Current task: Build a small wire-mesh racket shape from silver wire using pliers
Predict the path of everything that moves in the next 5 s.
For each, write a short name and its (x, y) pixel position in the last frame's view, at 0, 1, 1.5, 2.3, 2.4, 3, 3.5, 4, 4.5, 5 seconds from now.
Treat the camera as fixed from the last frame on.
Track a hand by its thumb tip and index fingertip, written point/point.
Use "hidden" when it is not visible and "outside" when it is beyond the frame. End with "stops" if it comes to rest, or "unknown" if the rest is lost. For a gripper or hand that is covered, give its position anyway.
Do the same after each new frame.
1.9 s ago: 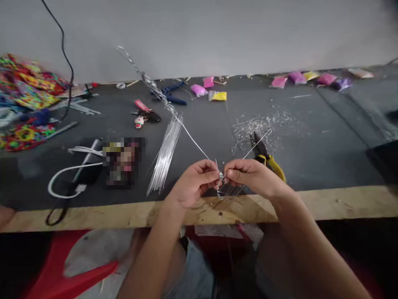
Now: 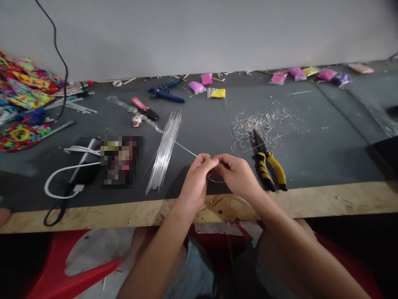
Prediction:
silver wire-mesh racket with long twisted wire tail: (216, 174) (221, 169) (220, 171) (221, 166) (221, 165) (216, 168) (215, 172) (219, 175) (222, 176) (216, 177)
left hand: (217, 161)/(213, 164) (216, 162)/(215, 157) (212, 162)/(215, 158) (211, 159)/(213, 155) (207, 157)/(212, 153) (210, 158)/(210, 156) (210, 160)/(211, 158) (211, 163)/(217, 158) (216, 166)/(217, 160) (211, 163)/(212, 161)
right hand: (216, 164)/(208, 165) (222, 155)/(218, 159) (219, 157)/(215, 162) (225, 151)/(223, 156) (223, 151)/(222, 154) (217, 155)/(213, 156) (216, 157)/(212, 155) (220, 155)/(218, 156) (222, 155)/(220, 157) (218, 158)/(217, 159)

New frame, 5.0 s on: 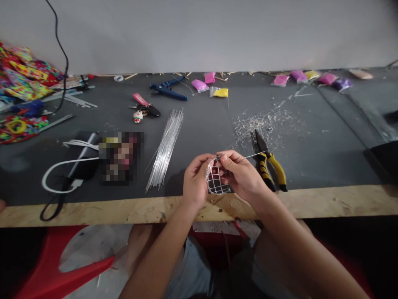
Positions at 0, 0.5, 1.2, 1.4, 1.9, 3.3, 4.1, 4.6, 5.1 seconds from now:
left hand: (213, 161)/(214, 160) (213, 162)/(213, 164) (215, 162)/(215, 157) (214, 162)/(212, 157) (212, 161)/(213, 159) (211, 159)/(211, 168) (212, 160)/(213, 165) (211, 162)/(212, 166) (215, 162)/(217, 163)
right hand: (221, 157)/(220, 158) (218, 162)/(219, 168) (220, 157)/(219, 156) (217, 158)/(216, 157) (218, 157)/(218, 160) (218, 159)/(217, 158) (215, 162)/(213, 162) (216, 161)/(214, 161) (216, 159)/(215, 159)

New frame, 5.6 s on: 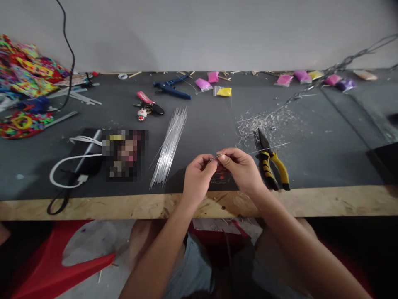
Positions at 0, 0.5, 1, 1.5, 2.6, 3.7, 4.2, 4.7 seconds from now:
silver wire-mesh racket with long twisted wire tail: (221, 172) (221, 171) (222, 171) (224, 171) (221, 170) (221, 173) (225, 189) (219, 175)
left hand: (218, 161)/(218, 162) (215, 160)/(215, 159) (217, 159)/(216, 158) (219, 159)/(221, 157) (214, 158)/(216, 162) (218, 157)/(219, 163) (231, 175)/(229, 183) (218, 160)/(218, 166)
right hand: (220, 158)/(218, 156) (218, 158)/(216, 158) (221, 156)/(220, 156) (224, 154)/(223, 154) (220, 156)/(219, 155) (236, 152)/(237, 142) (231, 154)/(229, 153) (240, 146)/(237, 152)

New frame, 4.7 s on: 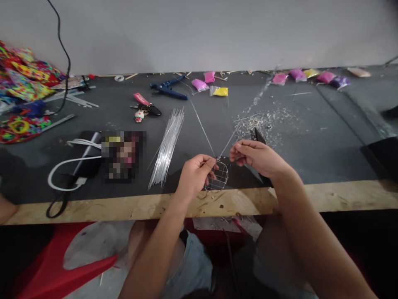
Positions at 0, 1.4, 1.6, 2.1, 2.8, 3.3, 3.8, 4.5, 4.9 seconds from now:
silver wire-mesh racket with long twisted wire tail: (216, 174) (204, 163) (205, 164) (208, 174) (214, 196) (207, 196) (202, 201) (206, 197) (209, 195)
left hand: (215, 160)/(215, 165) (198, 148)/(201, 153) (198, 147)/(201, 153) (206, 154)/(205, 159) (226, 181)/(225, 185) (222, 180)/(220, 183) (221, 192)/(217, 195) (219, 186)/(216, 189) (223, 179)/(219, 183)
right hand: (236, 146)/(233, 151) (227, 158)/(216, 157) (232, 154)/(221, 154) (234, 149)/(229, 156) (241, 149)/(221, 153) (240, 149)/(222, 166) (235, 180)/(238, 187) (224, 187)/(238, 186) (226, 174)/(223, 183)

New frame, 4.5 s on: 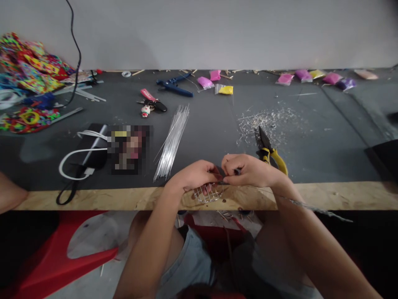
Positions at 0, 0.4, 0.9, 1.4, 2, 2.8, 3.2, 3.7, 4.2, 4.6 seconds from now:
silver wire-mesh racket with long twisted wire tail: (210, 190) (213, 187) (215, 189) (215, 186) (212, 172) (213, 168) (219, 162) (225, 166) (230, 171) (228, 180)
left hand: (222, 180)/(220, 183) (226, 173)/(222, 177) (230, 174)/(224, 178) (228, 171)/(223, 176) (219, 156)/(216, 160) (214, 149)/(213, 155) (215, 148)/(217, 149) (225, 153)/(226, 157) (230, 158)/(231, 164) (234, 166)/(232, 173)
right hand: (227, 181)/(241, 180) (231, 167)/(227, 176) (234, 161)/(221, 172) (224, 177)/(213, 165) (225, 164)/(225, 165) (231, 152)/(232, 155) (229, 145)/(220, 154) (227, 146)/(230, 152) (234, 138)/(239, 147) (240, 136)/(241, 146)

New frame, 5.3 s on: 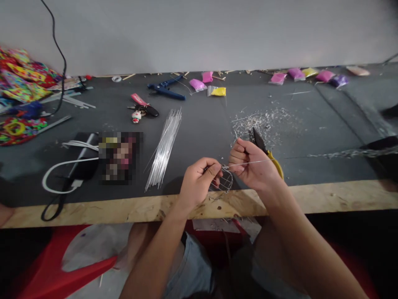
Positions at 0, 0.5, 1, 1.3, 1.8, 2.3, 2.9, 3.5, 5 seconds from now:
silver wire-mesh racket with long twisted wire tail: (221, 179) (219, 179) (221, 197) (220, 199) (210, 191) (205, 188) (209, 188) (209, 180) (211, 184)
left hand: (220, 166)/(221, 171) (219, 164)/(218, 170) (229, 181)/(228, 188) (227, 190)/(224, 199) (219, 173)/(218, 177) (212, 170)/(211, 175) (216, 176)/(216, 173) (215, 170)/(212, 168) (219, 173)/(217, 169)
right hand: (236, 140)/(246, 152) (241, 138)/(251, 150) (227, 148)/(234, 159) (218, 183)/(216, 192) (227, 157)/(229, 173) (217, 170)/(230, 173) (217, 173)/(227, 175) (222, 156)/(221, 158) (221, 167)/(220, 167)

